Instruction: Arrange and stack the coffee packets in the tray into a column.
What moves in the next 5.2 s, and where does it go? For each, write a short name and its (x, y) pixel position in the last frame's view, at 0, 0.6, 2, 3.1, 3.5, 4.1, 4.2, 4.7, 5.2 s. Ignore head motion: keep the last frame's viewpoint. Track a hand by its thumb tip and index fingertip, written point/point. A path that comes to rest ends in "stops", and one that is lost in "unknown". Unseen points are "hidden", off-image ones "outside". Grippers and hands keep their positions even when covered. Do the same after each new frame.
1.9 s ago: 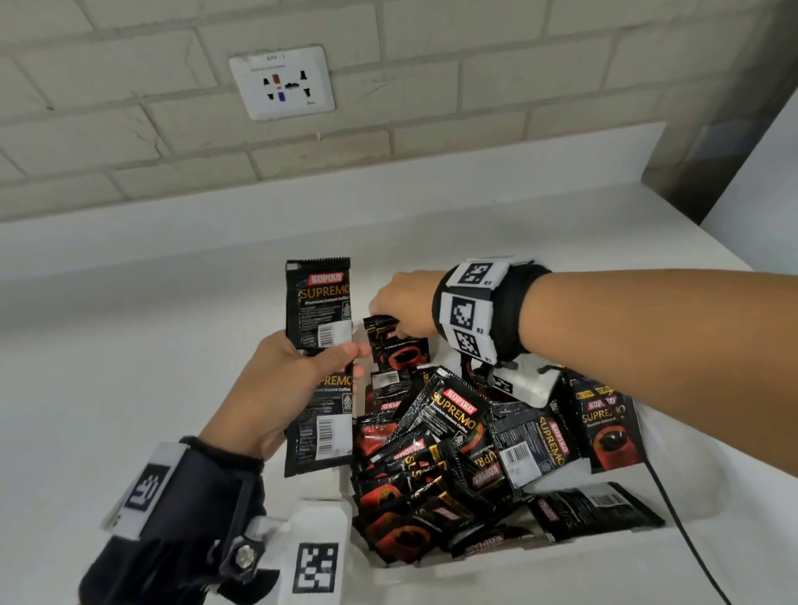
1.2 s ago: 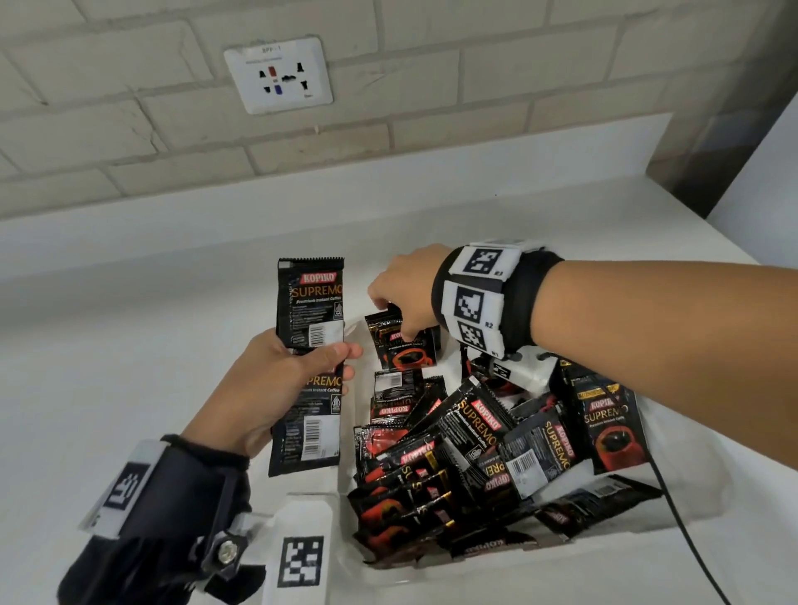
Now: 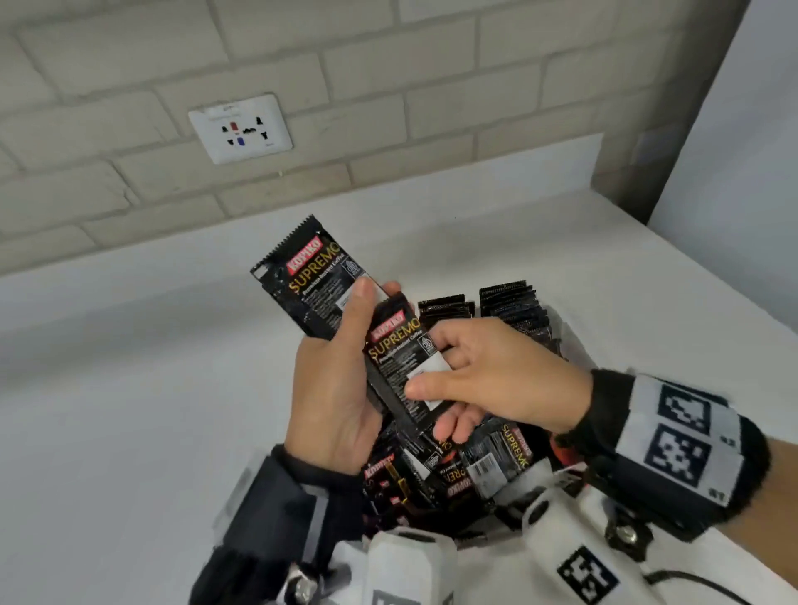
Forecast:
small bunch of black coffee packets: (324, 297) (418, 356) (404, 349) (296, 327) (207, 352) (208, 389) (213, 386) (225, 390) (227, 387)
thin stack of black coffee packets: (409, 362) (506, 383) (492, 368) (366, 356) (367, 354) (359, 370) (358, 368) (353, 371) (357, 376)
left hand: (371, 287)/(385, 286) (498, 375)/(497, 347) (492, 393)/(470, 344) (366, 341)/(339, 304) (268, 350)/(249, 330) (281, 383)/(248, 356) (283, 383)/(256, 357) (276, 392)/(260, 374) (288, 398)/(272, 376)
right hand: (401, 389)/(408, 374) (487, 409)/(479, 387) (506, 365)/(501, 321) (338, 342)/(325, 305) (361, 337)/(350, 327) (350, 358)/(353, 337) (353, 354)/(351, 331) (351, 339)/(349, 326) (346, 321)/(338, 295)

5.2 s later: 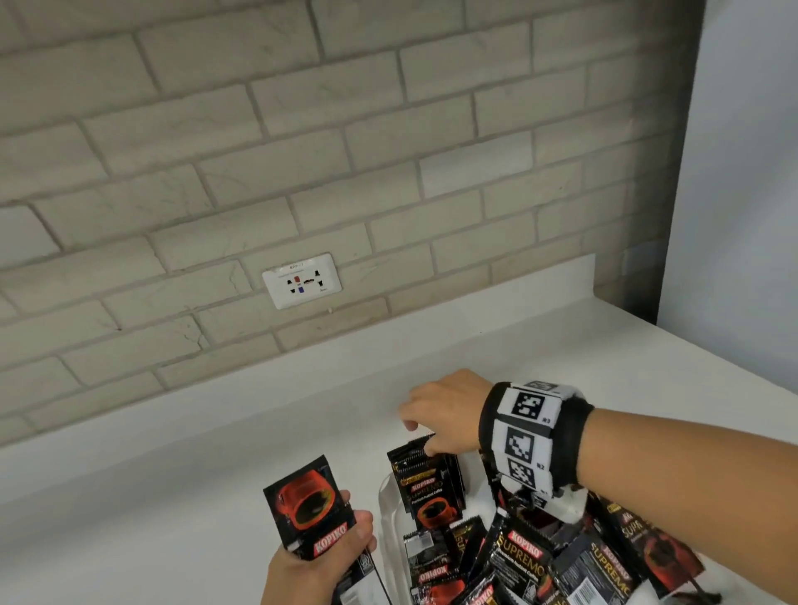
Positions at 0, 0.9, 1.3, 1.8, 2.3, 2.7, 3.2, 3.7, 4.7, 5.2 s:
small bunch of black coffee packets: (317, 520) (409, 444) (457, 455) (489, 411) (492, 415) (545, 421) (507, 482) (455, 491) (446, 518) (450, 514)
left hand: (375, 528)/(357, 505) (449, 437)/(456, 425) (451, 451)/(476, 425) (444, 393)/(483, 398) (451, 405)/(467, 396) (508, 439)/(481, 382) (475, 470)/(471, 452) (449, 536)/(447, 532) (470, 561)/(477, 552) (457, 552)/(466, 546)
right hand: (416, 442)/(403, 417) (520, 441)/(488, 425) (535, 389)/(558, 383) (514, 382)/(501, 380) (519, 458)/(485, 380) (503, 404)/(514, 310) (473, 441)/(441, 414) (430, 465)/(411, 441) (424, 497)/(418, 468) (427, 458)/(419, 429)

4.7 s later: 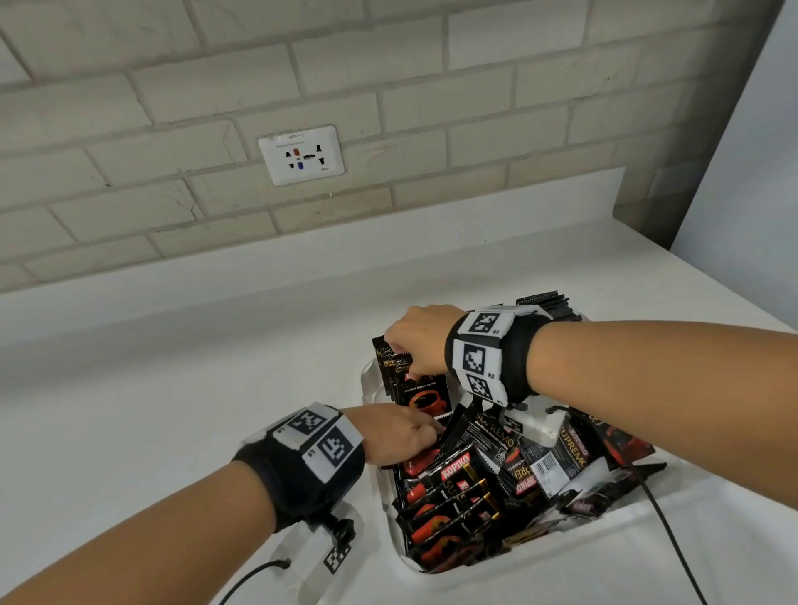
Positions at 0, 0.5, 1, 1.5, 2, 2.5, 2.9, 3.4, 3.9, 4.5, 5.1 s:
left hand: (438, 426)/(447, 423) (428, 418)/(437, 417) (419, 370)/(375, 316) (421, 371)/(374, 310) (529, 510)/(488, 378) (449, 419)/(444, 347) (432, 392)/(438, 317) (396, 383)/(414, 372) (419, 459)/(438, 404) (399, 498)/(421, 410) (373, 486)/(387, 442)
right hand: (404, 373)/(402, 349) (412, 336)/(407, 311) (416, 325)/(422, 336) (404, 304)/(412, 334) (543, 424)/(501, 396) (542, 435)/(490, 388) (555, 444)/(513, 415) (551, 453)/(521, 421) (550, 449)/(523, 420) (558, 460)/(521, 425) (547, 444)/(503, 407)

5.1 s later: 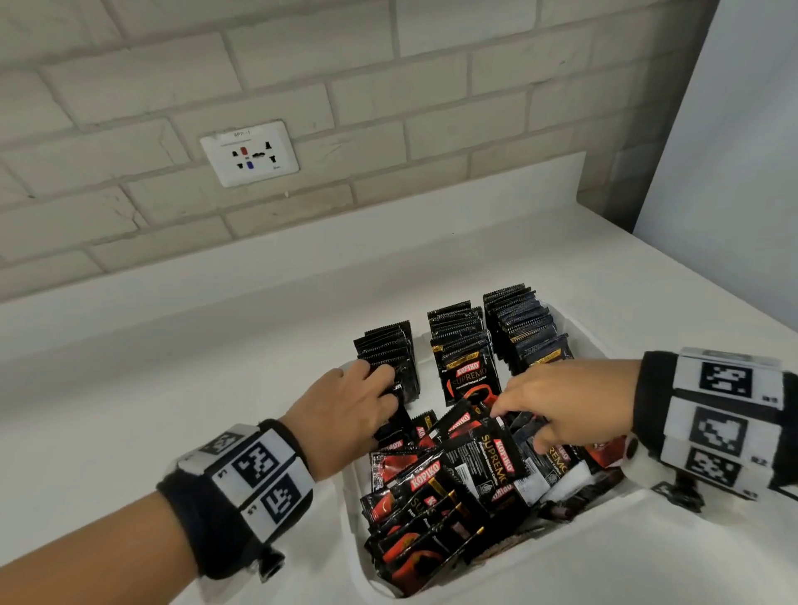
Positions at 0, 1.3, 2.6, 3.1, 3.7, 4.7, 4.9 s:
large bunch of black coffee packets: (486, 464) (486, 464) (486, 464) (486, 464) (491, 480) (509, 471) (506, 474)
left hand: (344, 504)/(357, 457) (384, 386)/(371, 304) (417, 408)/(382, 308) (446, 579)/(441, 450) outside/(412, 441) (502, 483)/(479, 366) (490, 471)/(472, 367)
right hand: (519, 445)/(474, 409) (418, 339)/(407, 303) (497, 389)/(473, 380) (550, 457)/(469, 390) (535, 465)/(461, 397) (494, 453)/(450, 400) (515, 449)/(473, 414)

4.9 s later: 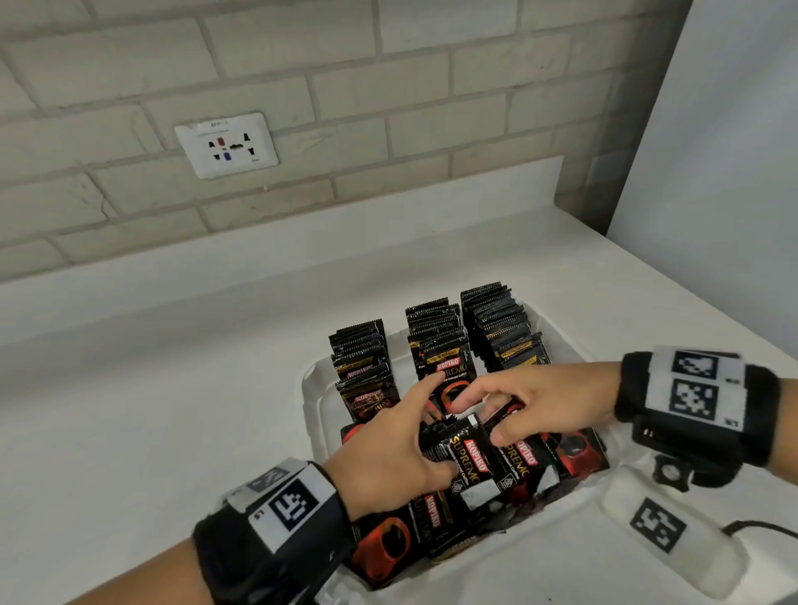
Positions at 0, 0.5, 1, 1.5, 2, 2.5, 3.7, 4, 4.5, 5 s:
large bunch of black coffee packets: (466, 459) (465, 449) (456, 457) (458, 463) (463, 455) (486, 396) (467, 321) (505, 329) (484, 335) (456, 330)
left hand: (463, 464)/(447, 363) (471, 477)/(444, 363) (406, 419)/(412, 342) (397, 412)/(383, 305) (374, 369)/(376, 304) (420, 334)/(402, 246) (465, 345)/(448, 322) (515, 360)/(491, 325) (475, 350)/(463, 329) (479, 354)/(445, 321)
right hand: (487, 443)/(448, 409) (462, 485)/(434, 410) (460, 459)/(445, 418) (453, 462)/(436, 415) (458, 460)/(442, 415) (484, 392)/(470, 341) (508, 321)/(492, 281) (498, 359)/(508, 312) (496, 362)/(508, 284) (500, 341)/(495, 319)

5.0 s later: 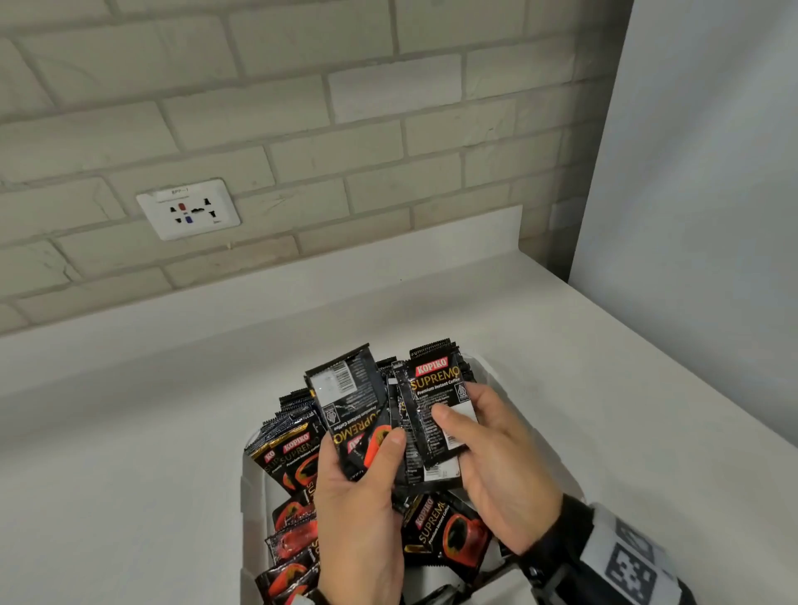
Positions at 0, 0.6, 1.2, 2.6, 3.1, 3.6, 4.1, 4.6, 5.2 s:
large bunch of black coffee packets: (362, 415) (323, 420) (316, 416) (334, 424) (334, 423) (304, 411) (103, 390) (198, 404) (221, 394)
few black Kopiko coffee packets: (439, 409) (452, 389) (383, 427) (425, 445) (410, 462) (383, 477) (345, 382) (295, 454) (308, 458)
left hand: (403, 429)/(369, 394) (350, 420)/(321, 394) (365, 437)/(342, 397) (376, 446)/(352, 402) (398, 472)/(346, 399) (346, 453)/(316, 407) (162, 408)/(114, 365) (237, 418)/(205, 396) (255, 407)/(229, 389)
right hand: (427, 412)/(426, 387) (443, 407)/(450, 365) (380, 472)/(348, 400) (423, 469)/(417, 437) (425, 441)/(432, 385) (370, 460)/(371, 427) (335, 375)/(319, 355) (299, 429)/(281, 426) (302, 429)/(280, 416)

